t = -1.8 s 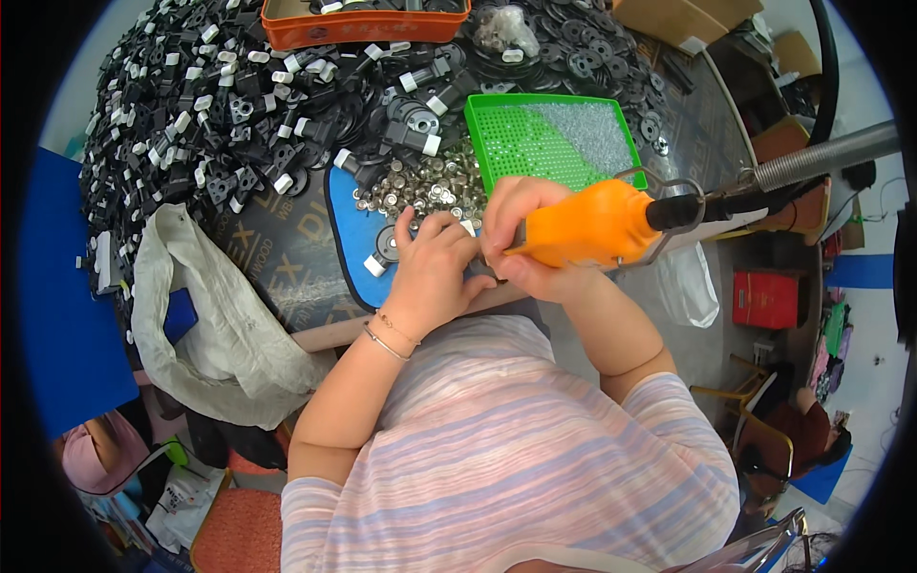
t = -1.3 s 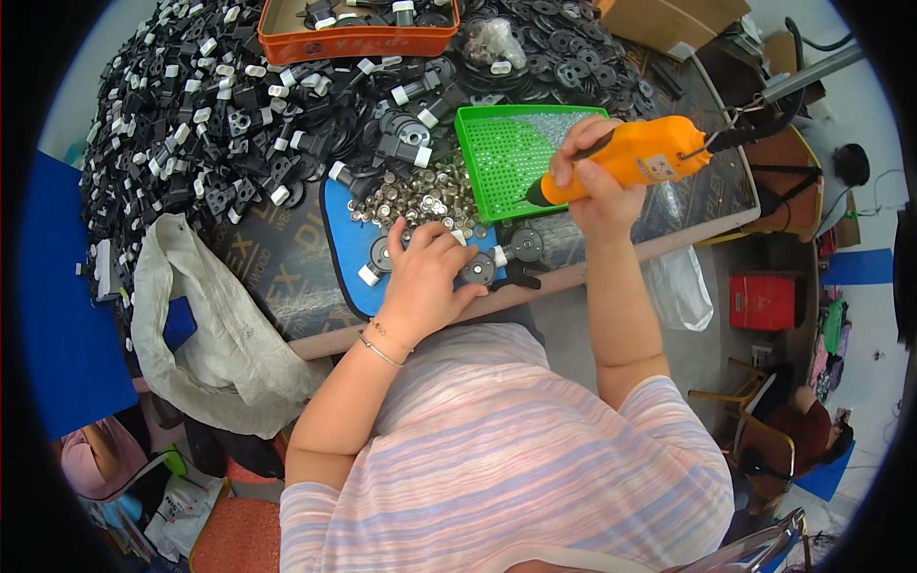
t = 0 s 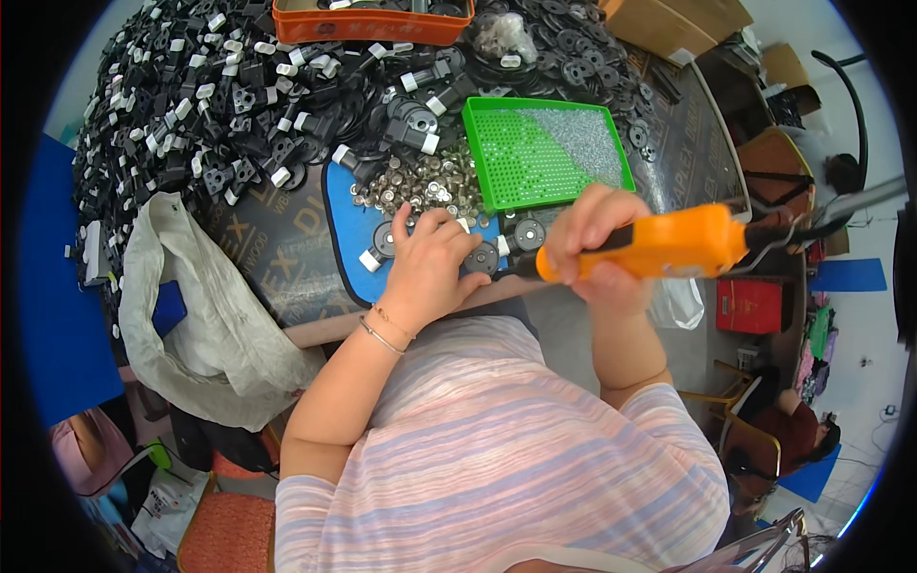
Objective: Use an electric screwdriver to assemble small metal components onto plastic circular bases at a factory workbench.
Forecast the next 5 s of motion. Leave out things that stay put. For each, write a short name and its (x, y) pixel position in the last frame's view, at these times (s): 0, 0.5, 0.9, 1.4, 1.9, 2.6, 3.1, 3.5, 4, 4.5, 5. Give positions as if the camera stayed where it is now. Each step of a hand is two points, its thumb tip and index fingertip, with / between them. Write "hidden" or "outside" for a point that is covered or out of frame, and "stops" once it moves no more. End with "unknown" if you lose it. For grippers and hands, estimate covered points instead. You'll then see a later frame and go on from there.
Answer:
orange electric screwdriver: (645, 246) (616, 253) (605, 249) (661, 161) (640, 161) (573, 187) (503, 162) (637, 137) (612, 119) (614, 116) (593, 203)
black plastic circular base: (481, 259) (482, 259) (482, 258) (493, 254) (502, 251) stops
black plastic circular base: hidden hidden hidden (431, 232) (431, 232) (436, 233) (429, 237) (435, 236) (442, 234) (450, 233) (452, 233)
right hand: (593, 279)/(590, 238) (541, 280)/(546, 246) (536, 291)/(536, 255) (619, 164)/(628, 140) (593, 161)/(605, 141) (491, 219)/(495, 175) (424, 205)/(434, 177) (585, 149)/(589, 112) (557, 113)/(572, 95) (559, 111)/(571, 94) (520, 233)/(519, 194)

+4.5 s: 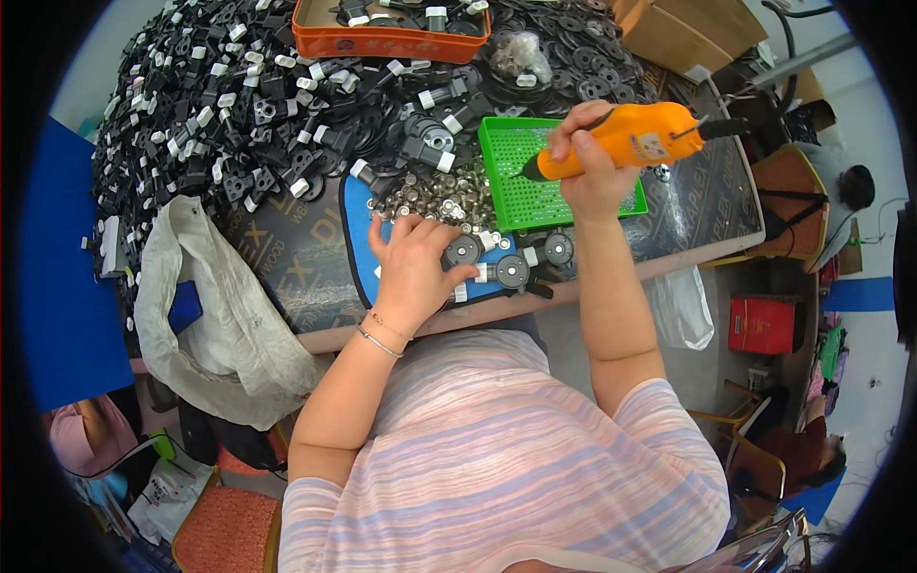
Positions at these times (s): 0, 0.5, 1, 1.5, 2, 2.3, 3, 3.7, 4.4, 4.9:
orange electric screwdriver: (625, 140) (598, 229) (559, 229) (661, 171) (651, 170) (650, 170) (647, 169) (578, 263) (496, 250) (548, 261)
left hand: (471, 271)/(457, 238) (471, 272)/(462, 237) (467, 266)/(458, 238) (470, 271)/(459, 240) (469, 272)/(456, 237) (470, 271)/(457, 235) (474, 274)/(457, 230) (443, 317)/(430, 274) (445, 311)/(433, 272) (458, 311)/(448, 275)
right hand: (571, 134)/(583, 117) (526, 257)/(528, 218) (467, 261)/(477, 232) (605, 170)/(619, 146) (602, 165)/(618, 146) (600, 164)/(614, 150) (598, 163)/(613, 148) (503, 303)/(503, 259) (411, 298)/(413, 275) (475, 324)/(466, 278)

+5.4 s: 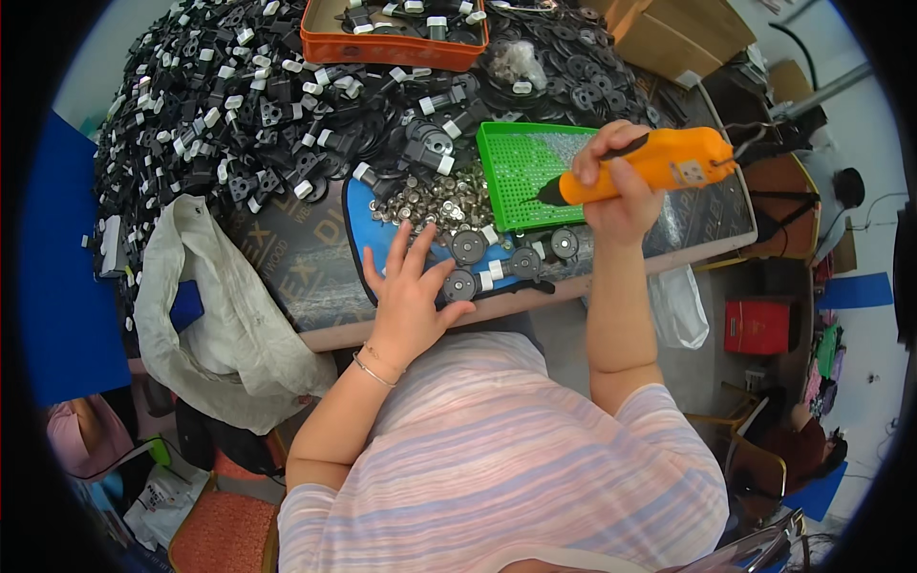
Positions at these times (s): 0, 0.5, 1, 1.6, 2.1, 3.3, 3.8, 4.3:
orange electric screwdriver: (652, 163) (641, 163) (647, 163) (557, 270) (553, 273) (653, 174) (647, 173) (555, 205)
left hand: (470, 311)/(452, 271) (465, 312)/(447, 268) (466, 311)/(450, 271) (466, 306)/(452, 269) (463, 306)/(454, 269) (426, 278)/(389, 233) (422, 272)/(393, 229) (427, 270)/(407, 231)
right hand: (615, 166)/(615, 141) (600, 159)/(607, 142) (605, 156)/(618, 143) (479, 310)/(482, 274) (472, 313)/(477, 282) (608, 168)/(622, 152) (602, 168)/(615, 153) (472, 241)/(482, 207)

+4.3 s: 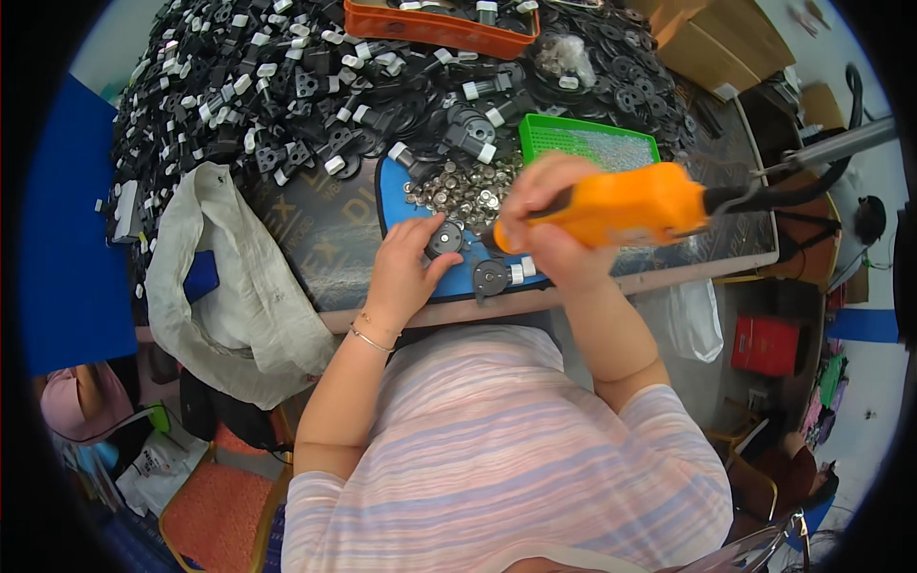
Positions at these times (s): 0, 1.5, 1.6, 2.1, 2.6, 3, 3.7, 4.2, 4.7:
orange electric screwdriver: (609, 209) (655, 162) (679, 155) (676, 152) (674, 150) (675, 149) (507, 197) (490, 204) (744, 231)
black plastic circular base: (444, 238) (446, 240) (446, 240) (444, 241) (445, 241) (444, 241) (440, 249) (437, 250) (476, 256)
right hand: (521, 237)/(536, 203) (592, 167)/(602, 136) (626, 149)/(644, 130) (626, 140)/(642, 125) (627, 136)/(644, 123) (629, 136)/(645, 123) (438, 232)/(447, 204) (425, 247)/(430, 222) (718, 237)/(716, 205)

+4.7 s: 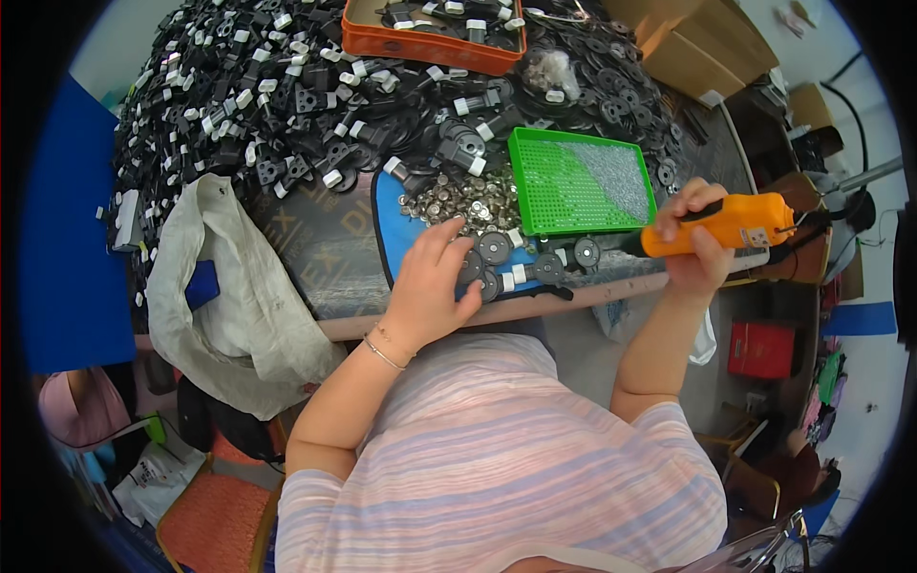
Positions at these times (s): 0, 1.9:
orange electric screwdriver: (721, 226) (700, 204)
left hand: (473, 284)/(470, 243) (353, 186)/(339, 146)
right hand: (697, 235)/(695, 204) (430, 2)/outside

